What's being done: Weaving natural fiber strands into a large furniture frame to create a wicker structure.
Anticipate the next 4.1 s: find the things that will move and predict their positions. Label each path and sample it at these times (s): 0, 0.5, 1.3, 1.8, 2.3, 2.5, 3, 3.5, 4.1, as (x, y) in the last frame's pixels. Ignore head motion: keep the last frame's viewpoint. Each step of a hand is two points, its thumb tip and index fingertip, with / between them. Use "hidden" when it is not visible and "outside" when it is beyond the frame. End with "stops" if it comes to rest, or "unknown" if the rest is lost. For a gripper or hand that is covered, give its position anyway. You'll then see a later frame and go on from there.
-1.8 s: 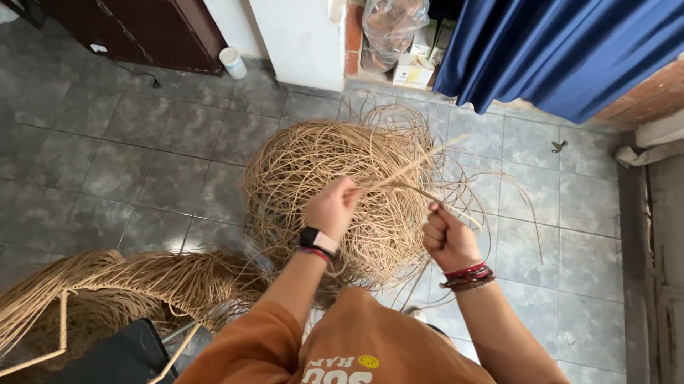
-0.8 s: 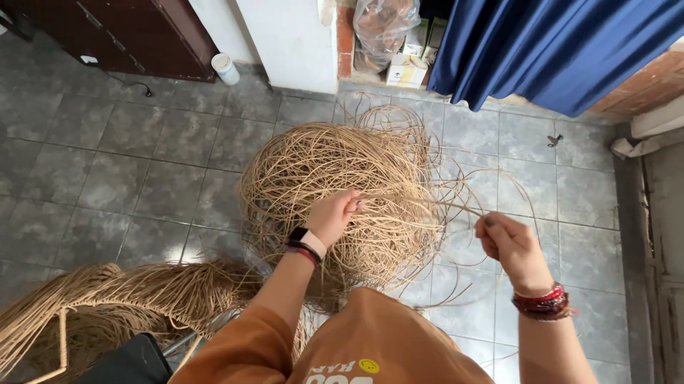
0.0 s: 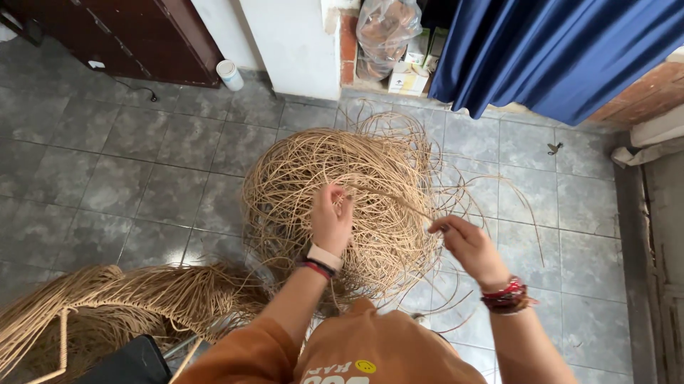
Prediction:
long tan fiber strands: (387, 195) (381, 231) (373, 233) (381, 228) (390, 211) (384, 216) (418, 219) (433, 229) (529, 292)
left hand: (353, 205)/(351, 195) (347, 187)/(356, 191) (344, 228)/(346, 227) (367, 224)/(377, 229) (378, 219)/(389, 214) (361, 193)/(377, 190) (421, 216)/(441, 209) (398, 200)/(412, 202) (458, 302)/(450, 296)
right hand: (448, 235)/(432, 234) (420, 261)/(421, 273) (408, 242)/(407, 254) (393, 222)/(385, 232) (398, 223)/(388, 230) (402, 235)/(393, 245) (436, 252)/(420, 257) (524, 287)/(509, 287) outside/(680, 329)

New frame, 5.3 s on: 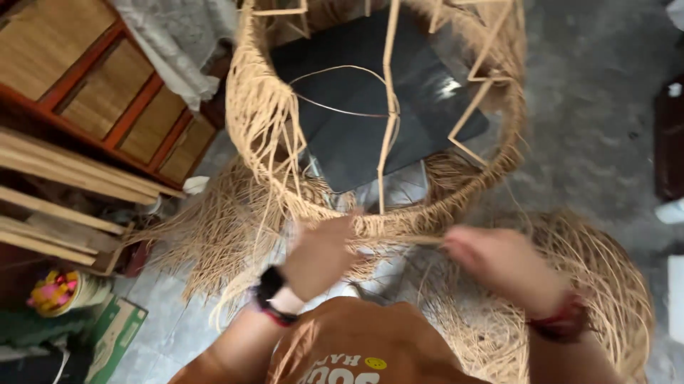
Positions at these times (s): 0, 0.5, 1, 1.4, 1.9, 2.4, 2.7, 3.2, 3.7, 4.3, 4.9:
long tan fiber strands: (385, 240) (304, 221) (307, 208) (296, 206) (338, 167) (331, 128) (326, 116) (354, 129) (354, 124) (350, 126) (344, 130)
left hand: (332, 238)/(357, 217) (341, 212)/(331, 201) (371, 180)/(349, 141) (352, 178)/(341, 162) (329, 175)/(329, 175) (347, 153)/(349, 142) (339, 152)/(340, 120) (353, 157)/(352, 159) (353, 141)/(354, 138) (354, 149)/(347, 153) (338, 157)/(347, 159)
right hand: (450, 251)/(453, 253) (387, 196)/(382, 193) (368, 167)/(365, 169) (366, 159)/(361, 164) (381, 150)/(377, 154) (374, 110)/(362, 114) (360, 115)/(364, 117) (360, 140)/(363, 109) (366, 160)/(364, 156) (362, 149)/(355, 151) (361, 147)/(357, 148)

